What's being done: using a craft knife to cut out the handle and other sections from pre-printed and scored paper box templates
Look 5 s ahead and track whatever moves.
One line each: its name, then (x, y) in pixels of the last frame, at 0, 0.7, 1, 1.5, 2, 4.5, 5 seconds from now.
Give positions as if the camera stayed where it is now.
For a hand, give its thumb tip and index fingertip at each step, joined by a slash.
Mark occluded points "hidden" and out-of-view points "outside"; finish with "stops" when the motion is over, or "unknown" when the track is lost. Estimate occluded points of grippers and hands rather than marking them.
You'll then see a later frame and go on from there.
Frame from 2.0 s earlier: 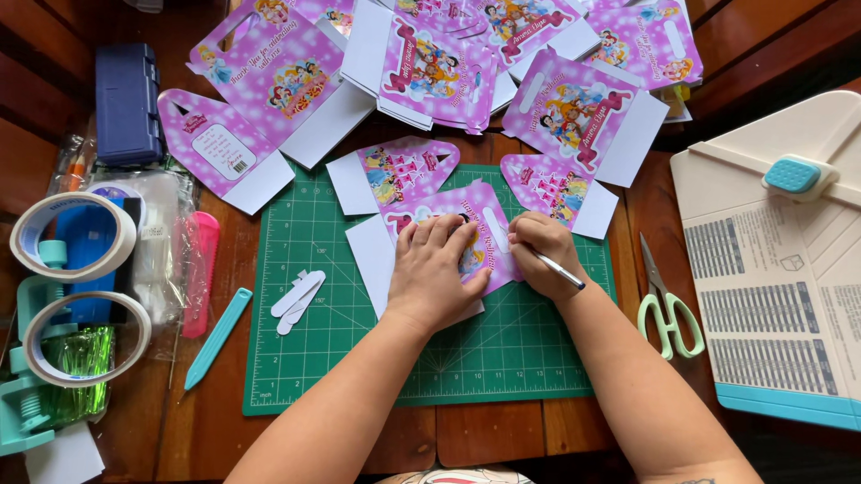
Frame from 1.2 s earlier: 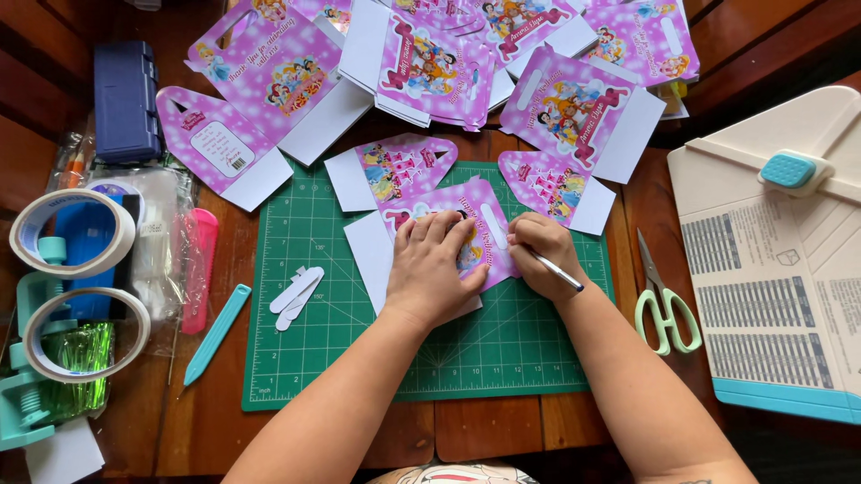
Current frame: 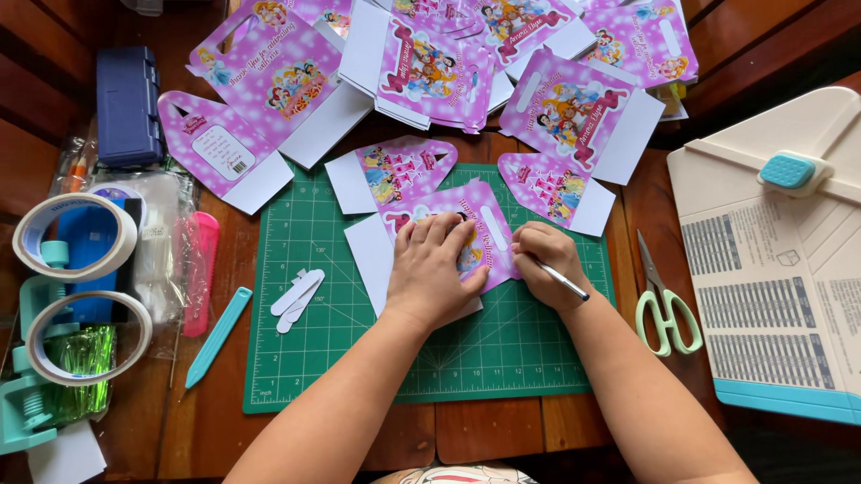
silver craft knife: (556, 276) (557, 280) (560, 279) (558, 282) (561, 284) (571, 246) (571, 245)
right hand: (515, 249)/(522, 260) (517, 252)/(524, 265) (518, 254)/(526, 267) (520, 255)/(525, 271) (519, 257)/(527, 273) (536, 222)/(544, 220) (537, 222)/(544, 219)

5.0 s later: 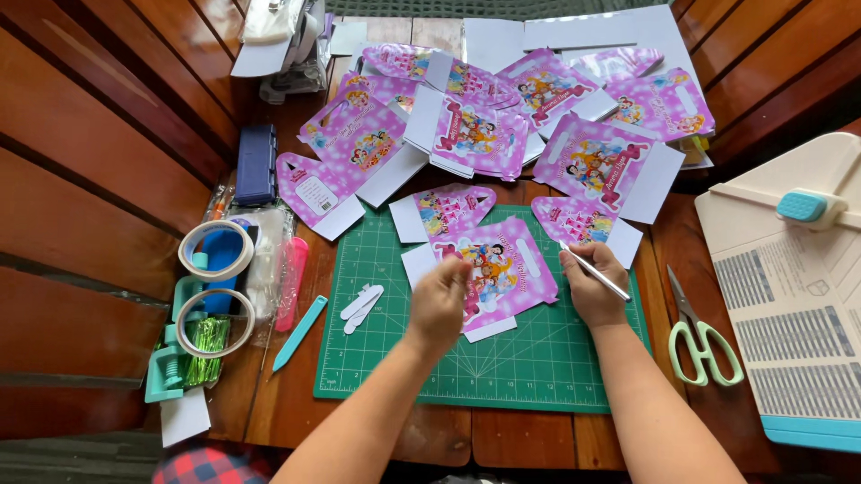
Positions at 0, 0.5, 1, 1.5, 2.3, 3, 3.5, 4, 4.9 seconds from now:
silver craft knife: (595, 272) (598, 270) (616, 271) (622, 276) (597, 291) (547, 313) (541, 313) stops
pink princess paper box template: (476, 257) (475, 261) (498, 221) (493, 219) stops
left hand: (468, 262)/(465, 297) (462, 297)/(418, 250) (444, 237)/(424, 199) (460, 209)/(450, 170) (509, 308)/(501, 286) stops
right hand: (562, 251)/(569, 250) (567, 250)/(575, 250) (586, 243)/(594, 247) (594, 251)/(597, 252) (561, 273)/(561, 271) (522, 294)/(522, 290) (519, 294)/(518, 293) (519, 294)/(517, 294) (519, 295)/(518, 303)

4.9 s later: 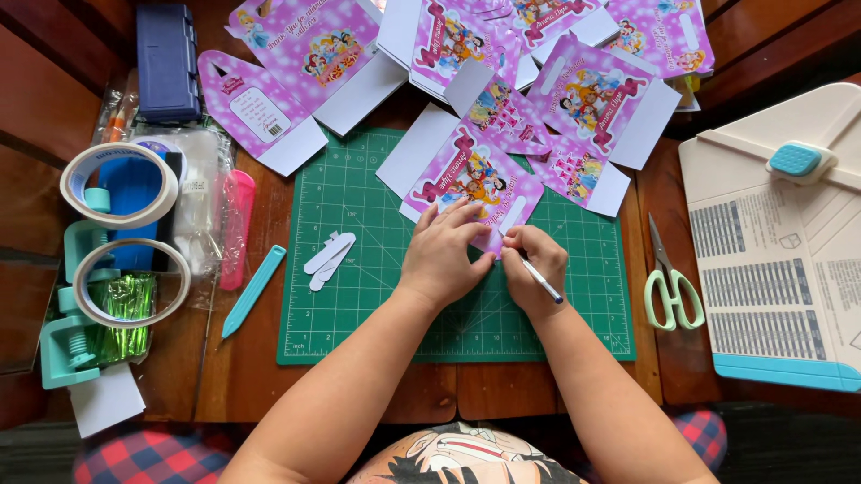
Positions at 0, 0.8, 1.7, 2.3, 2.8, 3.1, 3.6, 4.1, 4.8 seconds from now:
silver craft knife: (533, 270) (547, 270) (557, 267) (555, 209) (520, 245) (514, 263) (510, 271) (514, 271) (522, 269)
pink princess paper box template: (482, 163) (482, 164) (483, 162) (483, 164) (485, 180) stops
left hand: (492, 257)/(488, 233) (492, 257)/(488, 234) (493, 257)/(489, 233) (492, 258)/(481, 227) (442, 218)/(440, 199) (453, 227)/(441, 197) stops
right hand: (510, 244)/(508, 252) (512, 242)/(516, 255) (514, 247)/(522, 255) (506, 208)/(508, 201) (478, 235)/(480, 227) (479, 251)/(478, 248) (477, 254)/(479, 256) (476, 251)/(482, 258) (479, 253)/(488, 259)

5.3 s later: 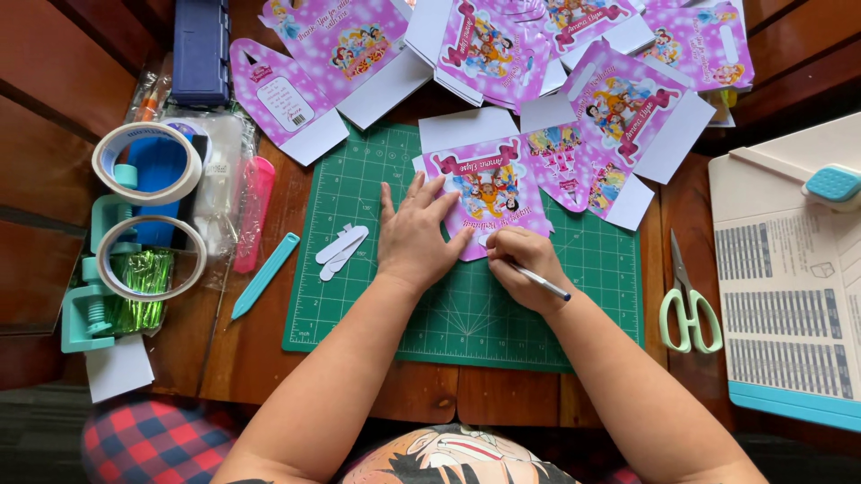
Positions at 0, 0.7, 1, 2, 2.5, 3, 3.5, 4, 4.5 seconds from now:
silver craft knife: (533, 276) (531, 277) (535, 279) (542, 270) (546, 264) stops

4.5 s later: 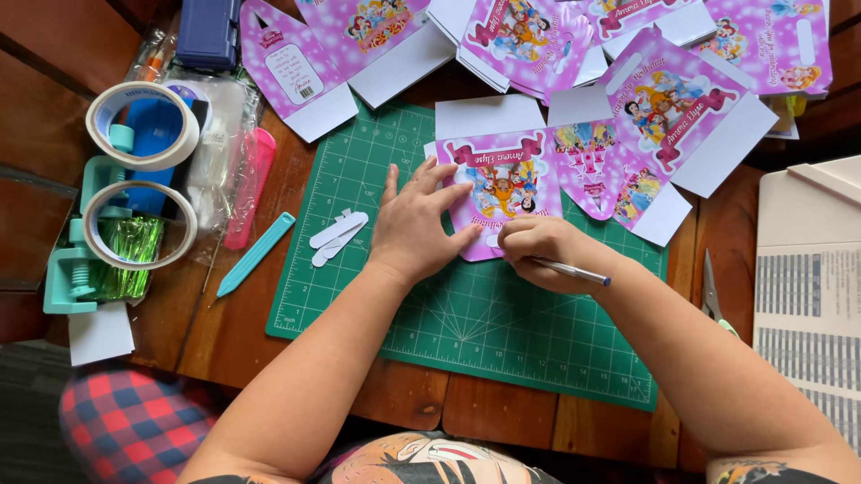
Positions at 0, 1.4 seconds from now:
silver craft knife: (561, 268) (576, 218)
left hand: (477, 230)/(472, 189) (470, 157)/(432, 118)
right hand: (511, 259)/(519, 267) (526, 198)/(536, 193)

